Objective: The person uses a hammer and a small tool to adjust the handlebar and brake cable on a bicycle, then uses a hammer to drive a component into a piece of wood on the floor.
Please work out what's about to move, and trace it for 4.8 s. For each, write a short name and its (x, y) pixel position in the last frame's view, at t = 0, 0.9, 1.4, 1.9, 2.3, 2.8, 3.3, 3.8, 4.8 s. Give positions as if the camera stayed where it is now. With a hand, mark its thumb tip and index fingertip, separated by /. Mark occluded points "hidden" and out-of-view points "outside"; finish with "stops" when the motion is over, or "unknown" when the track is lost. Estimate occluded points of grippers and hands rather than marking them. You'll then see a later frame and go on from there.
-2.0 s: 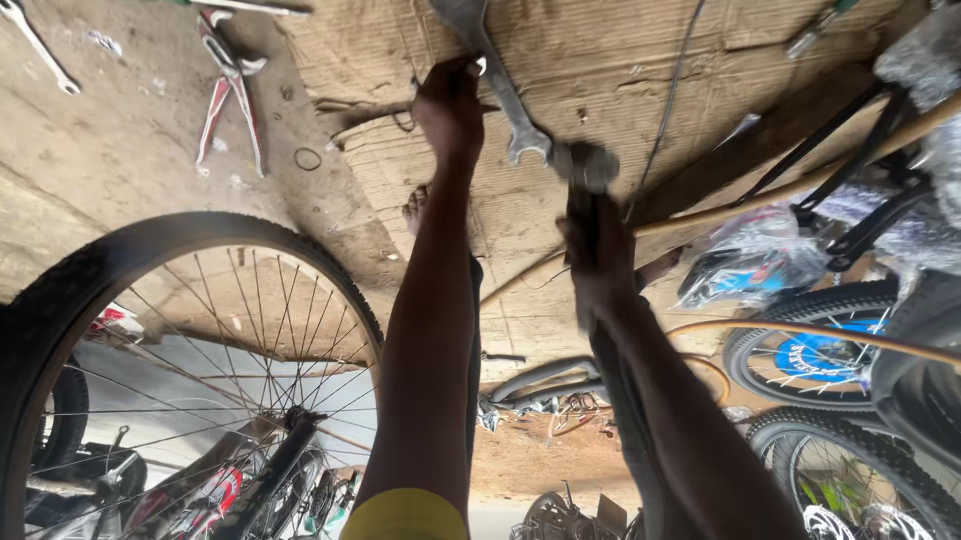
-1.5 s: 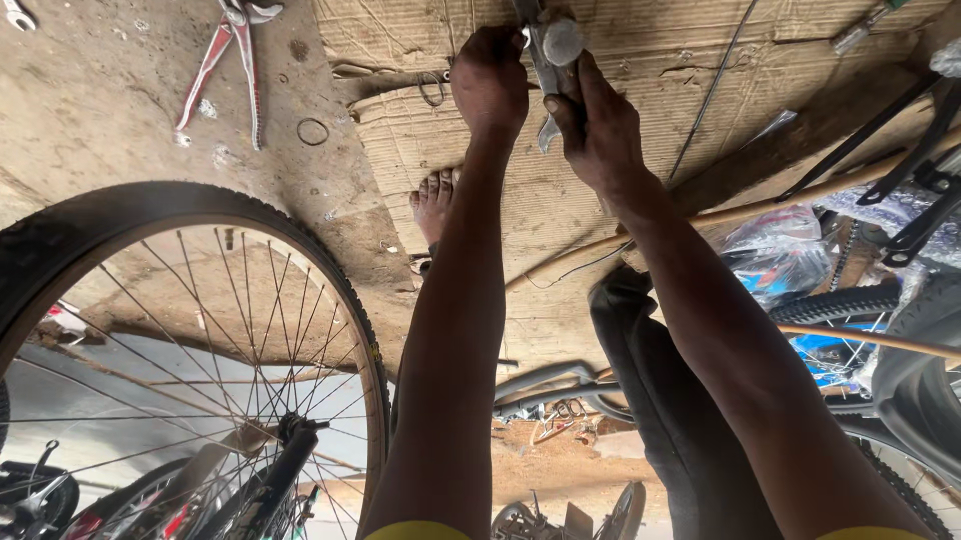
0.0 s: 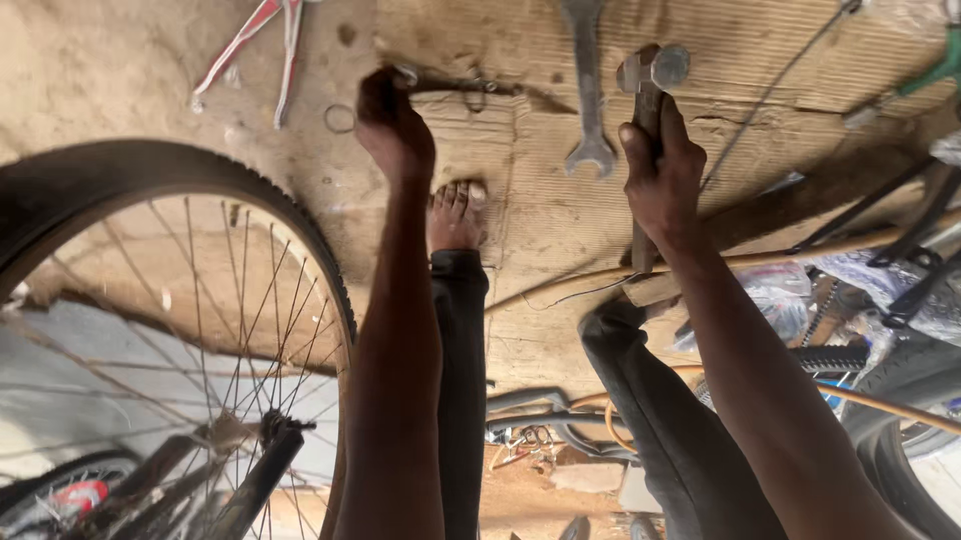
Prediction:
hammer with wooden handle: (649, 112) (416, 141) (745, 409) (754, 371) (712, 348) (700, 354) (715, 366) outside hidden
small silver metal fitting: (405, 75) (332, 192) hidden hidden hidden hidden hidden hidden hidden
left hand: (389, 75)/(401, 68) (335, 168)/(330, 162) (390, 52)/(385, 60) (369, 51)/(369, 65) (396, 73)/(398, 88) (381, 57)/(390, 67) (536, 200)/(528, 209) outside unknown
right hand: (630, 119)/(658, 83) (391, 129)/(380, 121) (751, 434)/(726, 394) (758, 378)/(715, 356) (704, 368)/(683, 343) (681, 381)/(675, 351) (689, 410)/(680, 369) outside outside

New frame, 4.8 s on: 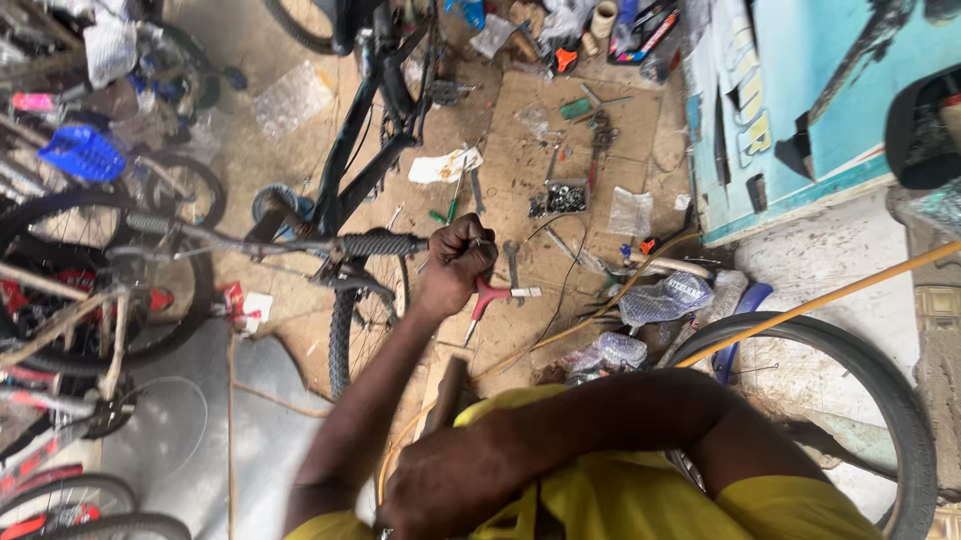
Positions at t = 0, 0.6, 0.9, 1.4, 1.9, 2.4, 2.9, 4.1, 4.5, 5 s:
hammer with wooden handle: (447, 397) (423, 462) (412, 466) (407, 473) (404, 470) (404, 477) (393, 480) (402, 536) (372, 522) (319, 528)
red Y-shaped hex wrench: (486, 294) (472, 289) (484, 304) (458, 323) (458, 340) (469, 351) (450, 366) hidden hidden hidden
dark mountain bicycle: (342, 225) (342, 225) (342, 225) (342, 225) (342, 225) (342, 225) (342, 225) (352, 224) (354, 226) (349, 244)
left hand: (494, 260)/(476, 262) (448, 252)/(444, 260) (442, 255)/(440, 268) (441, 263)/(441, 287) (476, 274)/(475, 286) (483, 277)/(478, 282) (464, 289)/(459, 279) (319, 243)/(319, 246) (330, 228)/(328, 226) (325, 242)/(324, 237)
right hand: outside/(423, 539) (483, 330)/(484, 273) (472, 310)/(465, 283) (477, 315)/(467, 286) (485, 292)/(477, 266) (489, 283)/(490, 271) (503, 269)/(497, 258) (352, 243)/(355, 236) (356, 237)/(363, 235) (344, 248)/(351, 246)

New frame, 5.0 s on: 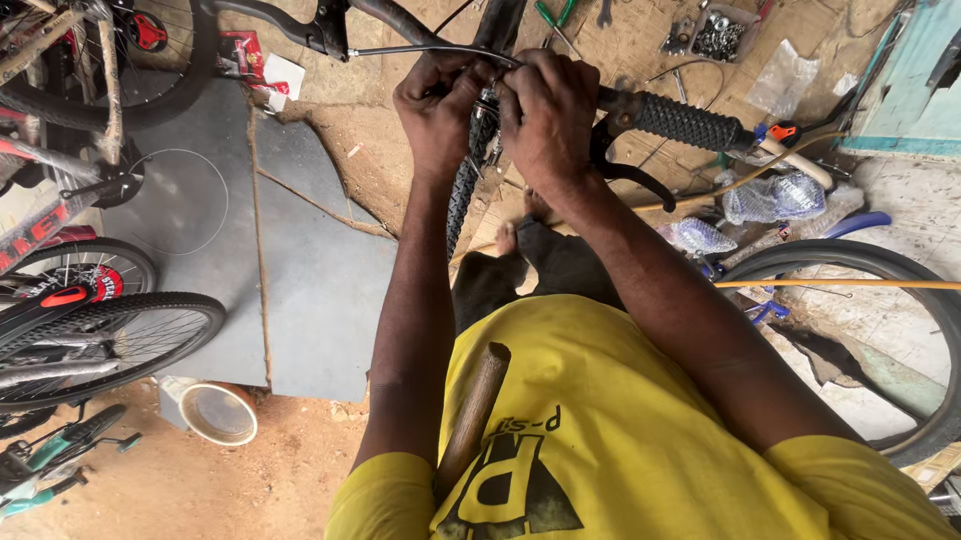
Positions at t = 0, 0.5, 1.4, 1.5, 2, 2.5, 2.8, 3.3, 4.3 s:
hammer with wooden handle: (473, 417) (408, 413) (363, 385) (362, 374) (337, 379) (566, 208) (566, 189) (570, 188) (575, 194)
dark mountain bicycle: (493, 67) (501, 61) (525, 51) (520, 44) (524, 83) (522, 92) (524, 96) (528, 86) (533, 92)
left hand: (479, 67)/(479, 59) (492, 62)/(513, 35) (498, 83)/(527, 45) (489, 85)/(504, 65) (476, 111)/(476, 57) (495, 101)/(493, 54) (501, 96)/(504, 56) (501, 94)/(502, 52) (501, 104)/(500, 61)
right hand: (502, 81)/(515, 82) (554, 82)/(548, 64) (554, 133)/(571, 101) (453, 310)/(445, 291) (375, 358)/(370, 346) (521, 264)/(557, 228) (523, 234)/(568, 205) (531, 231)/(567, 200) (527, 232)/(561, 201)

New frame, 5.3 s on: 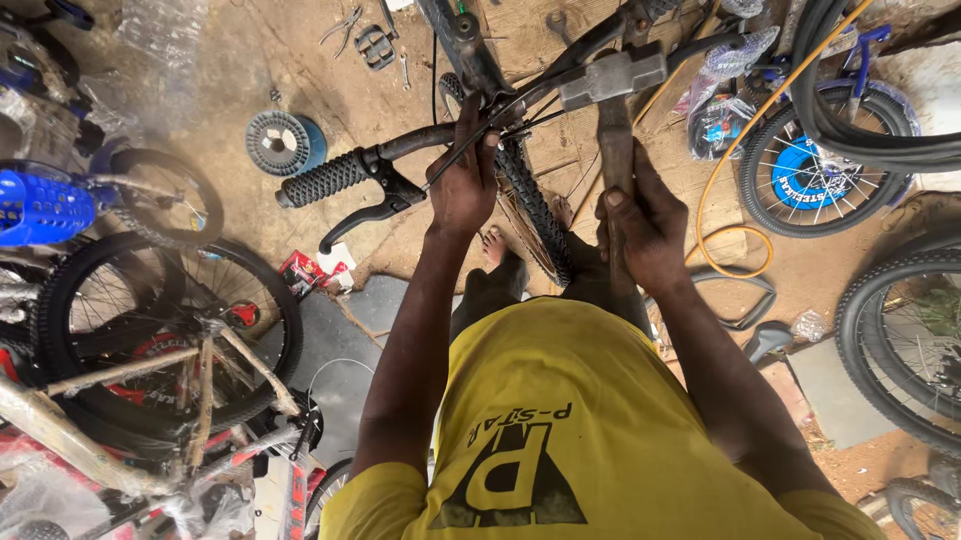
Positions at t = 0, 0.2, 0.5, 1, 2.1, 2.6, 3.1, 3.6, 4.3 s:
hammer with wooden handle: (614, 123) (641, 134) (673, 147) (668, 108) (611, 62) (631, 57) (639, 47) (640, 66) (575, 41)
red Y-shaped hex wrench: hidden hidden hidden (483, 287) (358, 167) (504, 107) (495, 104) stops
dark mountain bicycle: (495, 102) (505, 103) (512, 111) (498, 174) (507, 168) (510, 164) (504, 171) stops
left hand: (493, 134)/(476, 94) (513, 147)/(499, 110) (523, 158)/(504, 118) (469, 239)/(477, 237) (337, 175)/(354, 160) (490, 108)/(483, 111) (485, 106)/(482, 108) (471, 101)/(472, 105) (476, 108)/(476, 107)
right hand: (617, 195)/(632, 138) (622, 212)/(654, 148) (642, 218)/(675, 150) (646, 176)/(653, 141) (609, 123)/(607, 91) (617, 96)/(616, 66) (613, 75)/(612, 39) (581, 54)/(601, 61) (561, 84)/(579, 49)

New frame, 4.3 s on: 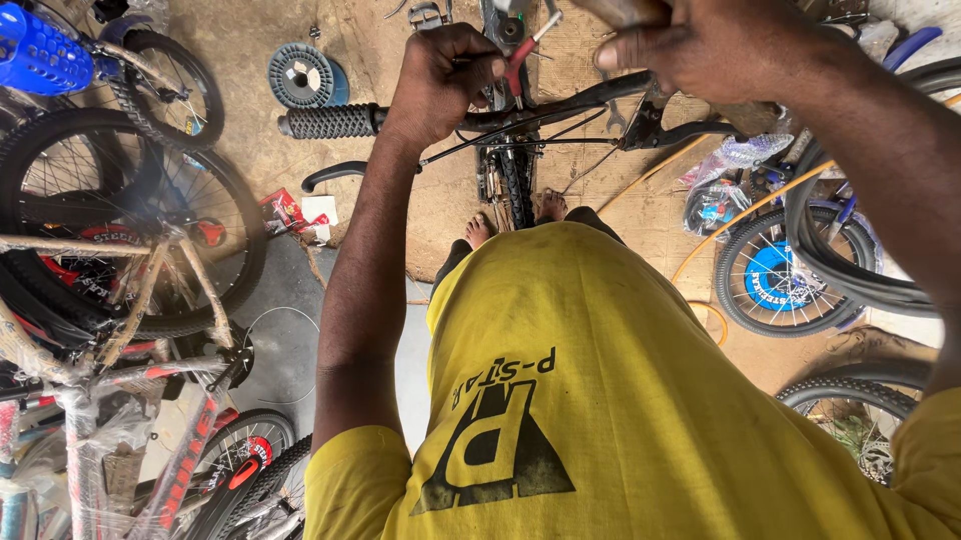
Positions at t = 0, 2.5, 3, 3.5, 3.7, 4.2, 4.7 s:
hammer with wooden handle: (631, 15) (562, 13) (596, 3) outside (658, 26) (769, 164) (805, 178)
red Y-shaped hex wrench: (514, 63) (517, 69) (523, 73) (523, 64) (519, 41) (646, 128) (625, 132)
dark mountain bicycle: (508, 116) (508, 116) (508, 116) (508, 116) (508, 116) (588, 158) (608, 158)
left hand: (501, 60)/(501, 61) (491, 58)/(491, 56) (493, 63)/(493, 62) (494, 55)/(489, 63) (484, 29)/(477, 44) (635, 120)/(624, 111) (605, 110)/(616, 109)
right hand: (601, 55)/(630, 29) (594, 54)/(598, 25) (588, 23)/(598, 16) (609, 16)/(632, 1) (646, 64)/(654, 13) (729, 221)/(800, 169) (770, 211)/(850, 154)

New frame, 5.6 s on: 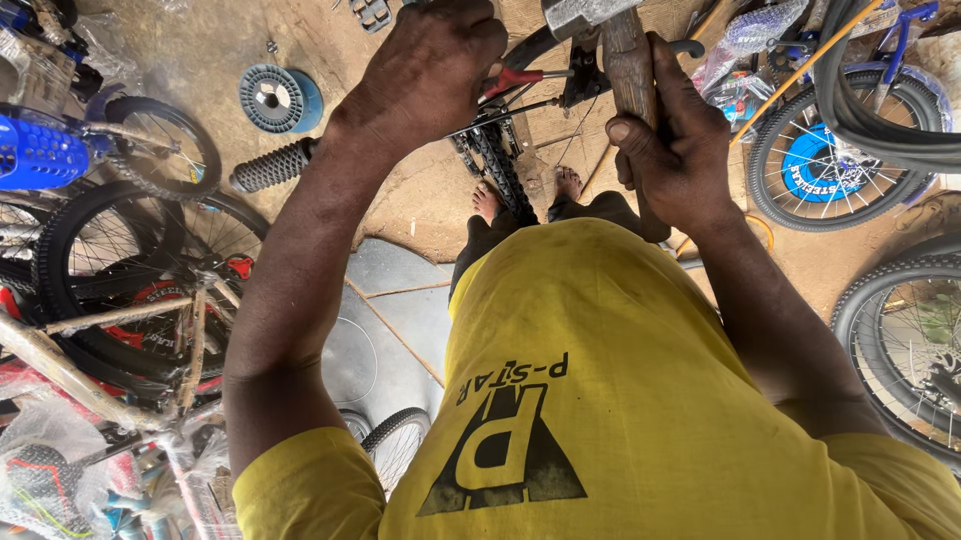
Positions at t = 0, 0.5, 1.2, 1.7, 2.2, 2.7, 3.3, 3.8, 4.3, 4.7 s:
hammer with wooden handle: (625, 60) (592, 70) (597, 69) (564, 70) (566, 84) (531, 175) (599, 129) (621, 166) (604, 154) (567, 151)
red Y-shaped hex wrench: (508, 78) (498, 81) (488, 76) (481, 77) (441, 52) (299, 135) hidden hidden hidden hidden
dark mountain bicycle: (480, 108) (472, 110) (475, 111) (468, 110) (433, 106) (463, 111) (512, 99) (517, 78) stops
left hand: (496, 74)/(485, 60) (496, 81)/(487, 51) (464, 55)/(461, 53) (458, 78)/(466, 52) (412, 53)/(396, 54) (281, 175)/(309, 192) (464, 125)/(440, 98) (520, 98)/(477, 108) (509, 104)/(480, 112) (513, 97)/(487, 103)
right hand: (613, 128)/(649, 42) (594, 141)/(622, 63) (598, 132)/(627, 50) (568, 138)/(588, 57) (566, 153)/(596, 84) (555, 193)/(546, 153) (591, 159)/(588, 145) (615, 190)/(617, 164) (589, 173)/(577, 141) (566, 181)/(581, 143)

